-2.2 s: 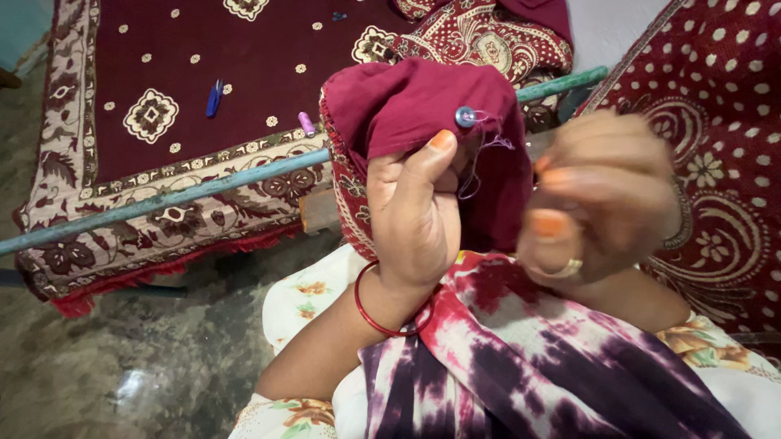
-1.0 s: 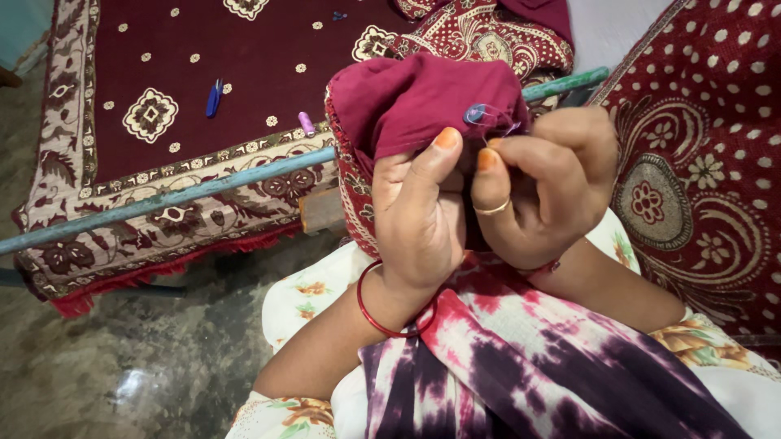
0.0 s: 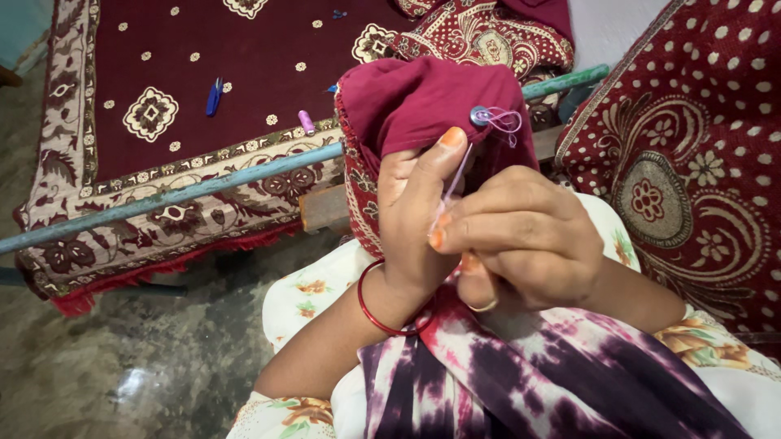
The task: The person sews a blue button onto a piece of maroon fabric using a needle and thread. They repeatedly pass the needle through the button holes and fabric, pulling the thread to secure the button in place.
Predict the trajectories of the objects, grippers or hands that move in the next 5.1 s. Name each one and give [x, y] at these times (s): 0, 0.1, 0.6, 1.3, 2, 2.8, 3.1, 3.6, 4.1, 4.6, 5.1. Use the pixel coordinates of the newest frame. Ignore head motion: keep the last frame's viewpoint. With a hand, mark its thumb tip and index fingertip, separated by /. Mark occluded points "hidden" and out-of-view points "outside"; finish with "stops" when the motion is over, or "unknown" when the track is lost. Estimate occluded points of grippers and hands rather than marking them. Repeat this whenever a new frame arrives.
maroon fabric: [425, 106] [423, 107] [404, 100] [396, 98] [397, 100] [403, 101] [406, 103] [411, 103] stops
blue button: [480, 116] [478, 116] [450, 107] [442, 103] [442, 108] [447, 112] [450, 117] stops
needle with purple thread: [453, 185] [467, 183] [452, 152] [459, 110] [459, 112] [457, 118] hidden hidden hidden hidden hidden
left hand: [452, 134]/[457, 186] [444, 147]/[453, 158] [415, 139]/[422, 149] [412, 128]/[430, 146] [411, 125]/[416, 172] [414, 136]/[420, 149] [417, 139]/[432, 162] [416, 136]/[427, 167] [418, 133]/[444, 145] [421, 135]/[448, 158] [416, 135]/[439, 163]
right hand: [459, 295]/[489, 257] [473, 274]/[499, 254] [554, 193]/[542, 171] [451, 140]/[466, 135] [430, 171]/[468, 133] [431, 177]/[468, 133] [447, 155]/[462, 161] [445, 183]/[460, 176] [445, 157]/[466, 137] [440, 182]/[463, 171] [436, 156]/[462, 152]

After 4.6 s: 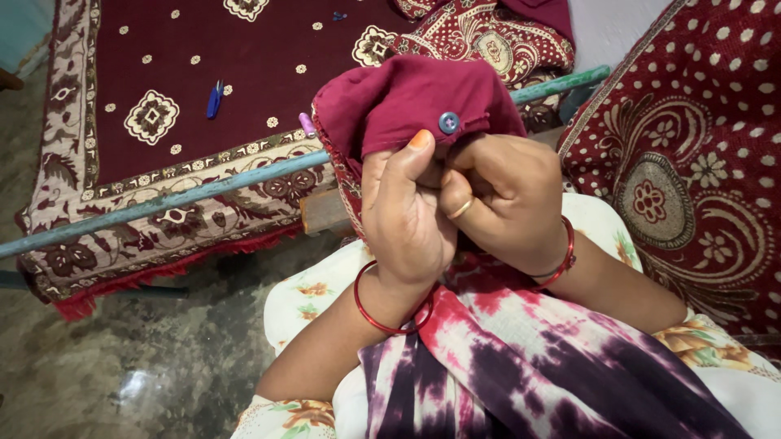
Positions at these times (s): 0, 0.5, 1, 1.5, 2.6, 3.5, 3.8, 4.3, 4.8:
maroon fabric: [409, 104] [407, 103] [382, 89] [380, 82] [365, 87] [361, 81] [363, 77] [356, 75] [350, 72]
blue button: [449, 123] [446, 119] [406, 97] [399, 87] [408, 96] [398, 81] [404, 81] [395, 76] [385, 74]
left hand: [417, 136]/[444, 159] [411, 136]/[435, 164] [392, 113]/[404, 118] [369, 99]/[390, 123] [364, 108]/[382, 135] [382, 86]/[392, 98] [390, 82]/[391, 87] [383, 83]/[384, 92] [376, 86]/[374, 94]
right hand: [437, 184]/[460, 172] [432, 158]/[459, 153] [411, 142]/[427, 146] [411, 109]/[419, 111] [416, 118]/[428, 123] [420, 105]/[425, 88] [418, 106]/[425, 91] [437, 95]/[427, 71] [436, 107]/[418, 96]

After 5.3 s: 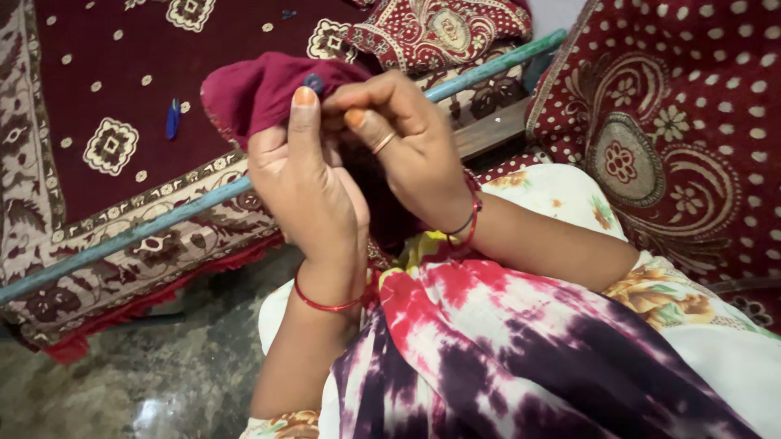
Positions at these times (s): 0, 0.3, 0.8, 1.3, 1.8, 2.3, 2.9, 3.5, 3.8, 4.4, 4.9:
maroon fabric: [266, 93] [273, 102] [284, 102] [286, 105] [290, 104] stops
blue button: [314, 84] [323, 85] [336, 87] [341, 95] [348, 102] [351, 110] [353, 114] [357, 120] [358, 119] [361, 117] [365, 116]
left hand: [301, 105]/[312, 125] [294, 116]/[311, 136] [308, 116]/[329, 143] [315, 120]/[332, 151] [328, 119]/[334, 138] [329, 120]/[332, 119] [336, 120]/[337, 124] [340, 122]/[335, 130] [338, 120]/[331, 148] [342, 119]/[343, 140] [345, 120]/[344, 126]
right hand: [356, 116]/[345, 106] [346, 125]/[344, 117] [356, 129]/[364, 127] [359, 129]/[367, 129] [361, 130]/[372, 129] [358, 131]/[371, 128] [360, 132]/[376, 126] [363, 135]/[378, 131] [364, 130]/[380, 127] [369, 132]/[383, 125] [376, 131]/[397, 116]

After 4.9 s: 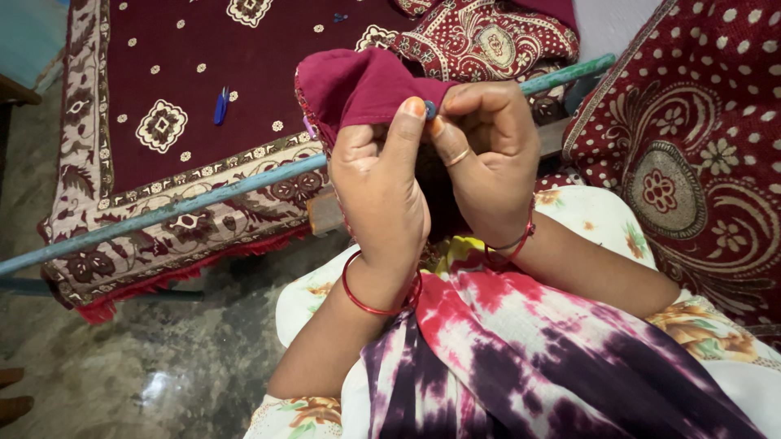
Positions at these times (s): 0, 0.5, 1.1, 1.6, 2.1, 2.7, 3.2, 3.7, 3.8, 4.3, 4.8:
needle with purple thread: hidden hidden hidden [445, 121] [447, 121] [448, 120] [439, 116] [475, 161] [471, 160] [448, 118] [455, 113]
left hand: [410, 112]/[408, 117] [418, 110]/[421, 115] [421, 115]/[423, 140] [409, 101]/[403, 149] [411, 111]/[403, 160] [408, 115]/[419, 140] [406, 117]/[413, 145] [412, 115]/[421, 110] [413, 116]/[421, 110] [418, 118]/[424, 115] [421, 123]/[421, 121]
right hand: [436, 125]/[460, 113] [441, 128]/[462, 111] [431, 117]/[442, 106] [518, 138]/[525, 120] [439, 125]/[448, 108] [460, 137]/[479, 90] [448, 117]/[459, 117] [514, 189]/[528, 95] [450, 166]/[481, 93] [457, 122]/[470, 120] [469, 157]/[492, 108]

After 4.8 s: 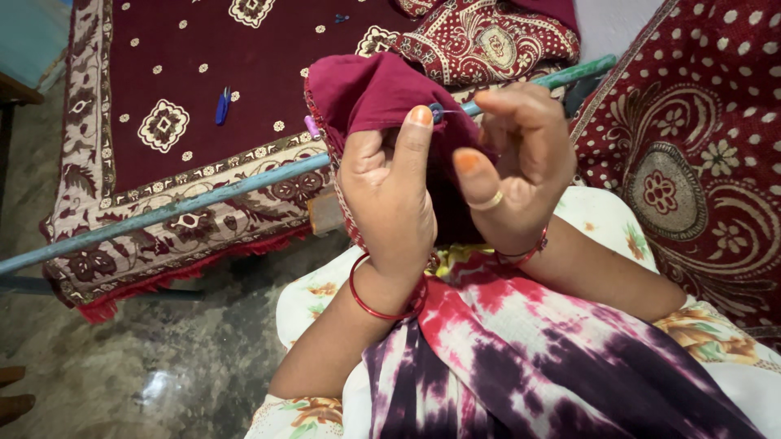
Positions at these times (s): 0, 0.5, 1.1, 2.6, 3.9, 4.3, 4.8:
maroon fabric: [376, 95] [377, 93] [376, 93] [380, 94] [391, 93] stops
blue button: [436, 112] [443, 115] [439, 120] [437, 118] [452, 115] stops
left hand: [420, 122]/[421, 120] [429, 121]/[429, 136] [414, 121]/[419, 119] [423, 123]/[414, 143] [441, 123]/[436, 110] [433, 127]/[436, 126] [431, 134]/[431, 144]
right hand: [468, 155]/[491, 106] [452, 119]/[465, 119] [457, 121]/[470, 125] [464, 121]/[469, 115] [472, 112]/[489, 105] [469, 113]/[477, 96] [467, 116]/[468, 94]

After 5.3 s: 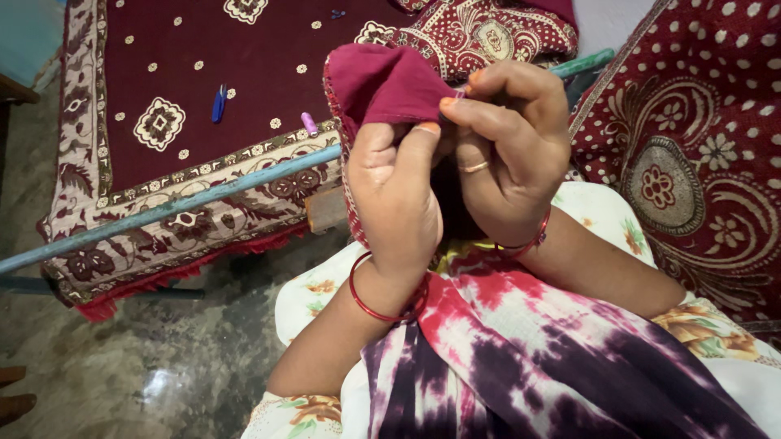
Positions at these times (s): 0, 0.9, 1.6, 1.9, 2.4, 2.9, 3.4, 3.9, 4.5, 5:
maroon fabric: [388, 88] [345, 70] [342, 74] [336, 88] [312, 87] [296, 133] [341, 165] [316, 154] [304, 128] [420, 138]
blue button: [427, 97] [385, 62] [388, 64] hidden hidden hidden hidden hidden hidden hidden
needle with purple thread: [460, 93] [399, 54] [393, 52] hidden hidden hidden hidden hidden hidden hidden
left hand: [428, 127]/[431, 131] [360, 97]/[367, 133] [372, 99]/[379, 134] [403, 96]/[396, 53] [387, 77]/[345, 41] [410, 72]/[347, 2] [598, 150]/[564, 56] [363, 43]/[452, 1] [325, 50]/[402, 7] [323, 75]/[361, 78]
right hand: [455, 120]/[451, 104] [395, 95]/[411, 80] [401, 94]/[409, 77] [400, 69]/[403, 48] [356, 49]/[355, 39] [303, 88]/[303, 76] [306, 113]/[304, 100] [298, 93]/[303, 83] [311, 66]/[317, 60] [335, 41]/[341, 41]

